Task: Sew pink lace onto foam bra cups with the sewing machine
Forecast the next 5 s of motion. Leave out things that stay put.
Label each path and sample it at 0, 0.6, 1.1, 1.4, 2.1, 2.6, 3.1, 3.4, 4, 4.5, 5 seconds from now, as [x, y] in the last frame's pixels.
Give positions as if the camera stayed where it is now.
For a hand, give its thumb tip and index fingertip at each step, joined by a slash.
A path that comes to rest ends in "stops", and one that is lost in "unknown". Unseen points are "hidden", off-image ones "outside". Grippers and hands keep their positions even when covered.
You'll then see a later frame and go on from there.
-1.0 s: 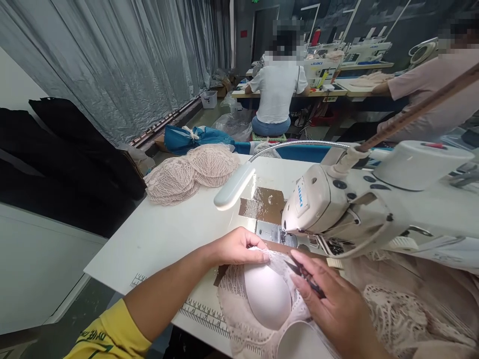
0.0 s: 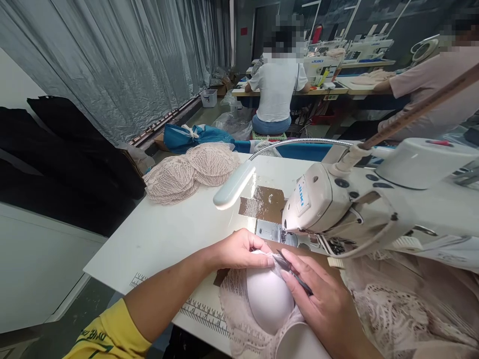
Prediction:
pink lace bra with foam cups: [281, 317] [283, 319] [284, 321] [283, 323] [286, 326] [285, 329] [284, 328] [284, 327] [286, 327] [285, 328] [277, 326]
dark metal thread snips: [293, 272] [305, 273] [289, 272] [287, 271] [280, 264] [304, 271] [289, 275] [287, 273] [276, 265] [303, 275] [298, 276]
left hand: [277, 263]/[277, 264] [273, 266]/[269, 266] [276, 266]/[275, 267] [277, 268]/[275, 269] [284, 272]/[272, 276] [278, 276]/[279, 276] [277, 273]/[274, 276] [277, 273]/[276, 276] [280, 275]/[282, 275] [274, 276]/[275, 276] [273, 282]/[278, 261]
right hand: [287, 272]/[283, 250] [293, 268]/[289, 247] [286, 276]/[281, 252] [286, 275]/[281, 252] [286, 273]/[278, 252] [291, 265]/[287, 249] [289, 279]/[281, 257] [287, 276]/[282, 254] [293, 280]/[277, 260] [289, 272]/[287, 253] [285, 272]/[278, 250]

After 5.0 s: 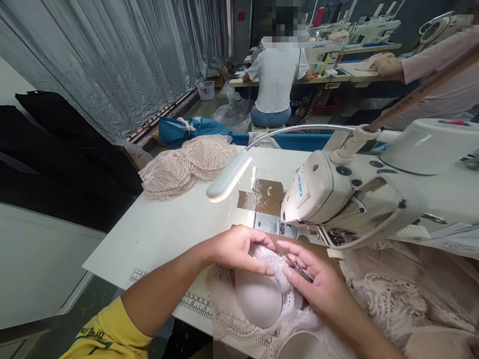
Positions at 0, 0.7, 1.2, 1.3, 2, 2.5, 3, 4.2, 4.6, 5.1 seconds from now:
pink lace bra with foam cups: [275, 317] [274, 308] [276, 307] [276, 307] [277, 312] [278, 316] [279, 317] [269, 321] [269, 324] [283, 319]
dark metal thread snips: [297, 267] [295, 264] [296, 262] [296, 262] [305, 268] [307, 268] [292, 264] [272, 296] [288, 281] [319, 270]
left hand: [272, 274]/[277, 253] [276, 251]/[274, 255] [278, 249]/[277, 257] [279, 249]/[275, 260] [281, 259]/[275, 268] [277, 261]/[268, 269] [279, 264]/[269, 273] [262, 236]/[247, 230] [253, 247]/[249, 240] [259, 312]/[262, 302]
right hand: [284, 264]/[277, 242] [293, 267]/[286, 246] [292, 264]/[288, 244] [292, 263]/[288, 243] [288, 263]/[284, 255] [292, 260]/[286, 264] [287, 262]/[288, 273] [273, 295]/[271, 301] [277, 273]/[274, 270] [298, 258]/[288, 246]

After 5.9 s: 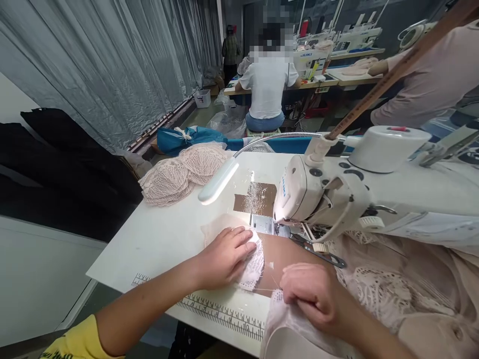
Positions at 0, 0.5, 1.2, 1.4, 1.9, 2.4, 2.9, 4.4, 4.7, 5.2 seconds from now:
pink lace bra with foam cups: [266, 289] [269, 283] [268, 260] [267, 258] [266, 257] [264, 256] [266, 256] [272, 251] [274, 255] [275, 261]
left hand: [245, 262]/[259, 247] [258, 260]/[272, 242] [260, 243]/[277, 231] [259, 242]/[275, 232] [265, 247]/[278, 238] [261, 246]/[277, 239] [263, 247]/[279, 238] [266, 241]/[275, 236] [265, 238]/[275, 234] [262, 234]/[273, 225]
right hand: [290, 278]/[279, 294] [298, 260]/[277, 249] [300, 254]/[278, 241] [299, 257]/[276, 241] [296, 257]/[275, 240] [299, 248]/[282, 235] [294, 251]/[277, 235] [293, 253]/[274, 240] [293, 254]/[275, 238] [298, 248]/[287, 236]

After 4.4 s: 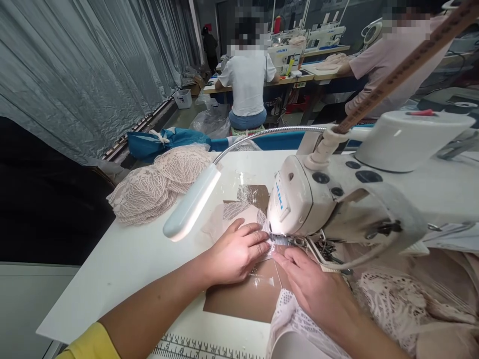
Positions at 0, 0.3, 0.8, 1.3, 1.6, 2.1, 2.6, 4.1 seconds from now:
pink lace bra with foam cups: [271, 267] [272, 270] [275, 279] [269, 300] [269, 295] [267, 331] [265, 329] [269, 338]
dark metal thread snips: hidden hidden hidden [300, 258] [302, 278] [279, 289] [275, 282] [283, 303]
left hand: [262, 256]/[272, 248] [261, 253]/[271, 246] [257, 248]/[268, 235] [244, 261]/[245, 250] [244, 249]/[242, 250] [262, 290]/[262, 276] [266, 289]/[265, 280] [236, 284]/[235, 272]
right hand: [294, 266]/[271, 251] [294, 266]/[271, 248] [299, 261]/[284, 246] [326, 267]/[303, 255] [299, 269]/[290, 270] [267, 280]/[274, 292] [279, 283]/[265, 265] [268, 294]/[278, 307]

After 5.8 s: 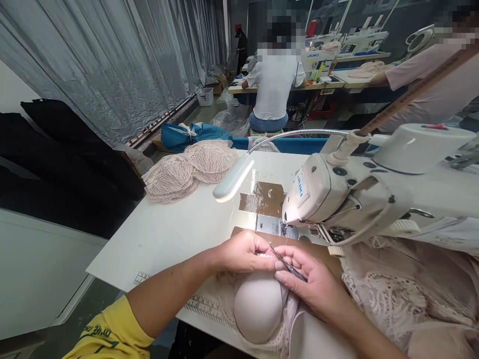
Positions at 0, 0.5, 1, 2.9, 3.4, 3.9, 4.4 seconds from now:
pink lace bra with foam cups: [283, 315] [282, 311] [281, 313] [177, 169] [192, 168] [190, 166] [188, 169]
dark metal thread snips: [290, 266] [291, 256] [285, 263] [217, 185] [289, 238] [381, 307] outside
pink lace bra with foam cups: hidden hidden hidden hidden hidden [415, 326] outside
left hand: [282, 272]/[273, 271] [276, 265]/[275, 262] [279, 267]/[276, 268] [150, 178]/[156, 177] [181, 185]/[181, 167] [177, 173]/[178, 166] [240, 262]/[224, 274]
right hand: [277, 266]/[272, 254] [288, 258]/[279, 254] [285, 265]/[278, 264] [207, 193]/[205, 177] [220, 215]/[213, 210] unknown

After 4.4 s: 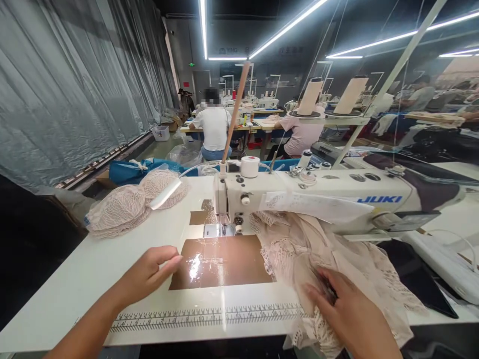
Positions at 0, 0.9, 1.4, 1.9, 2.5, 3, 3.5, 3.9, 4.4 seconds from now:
dark metal thread snips: [326, 286] [333, 278] [331, 268] hidden hidden hidden hidden hidden [232, 278]
pink lace bra with foam cups: [311, 299] [286, 303] [230, 334] [129, 319] [140, 311] [137, 310] [151, 315] [159, 306] [172, 290]
left hand: [181, 257]/[170, 274] [297, 263]/[286, 272] [174, 343]/outside [129, 286]/[142, 282] [141, 283]/[154, 288] [142, 273]/[156, 271] [179, 298]/[193, 272] [183, 304]/[196, 268] [193, 283]/[208, 266]
right hand: [311, 283]/[316, 271] [323, 278]/[309, 262] [321, 259]/[311, 244] [264, 281]/[260, 270] [269, 214]/[268, 215] [255, 270]/[243, 256] unknown

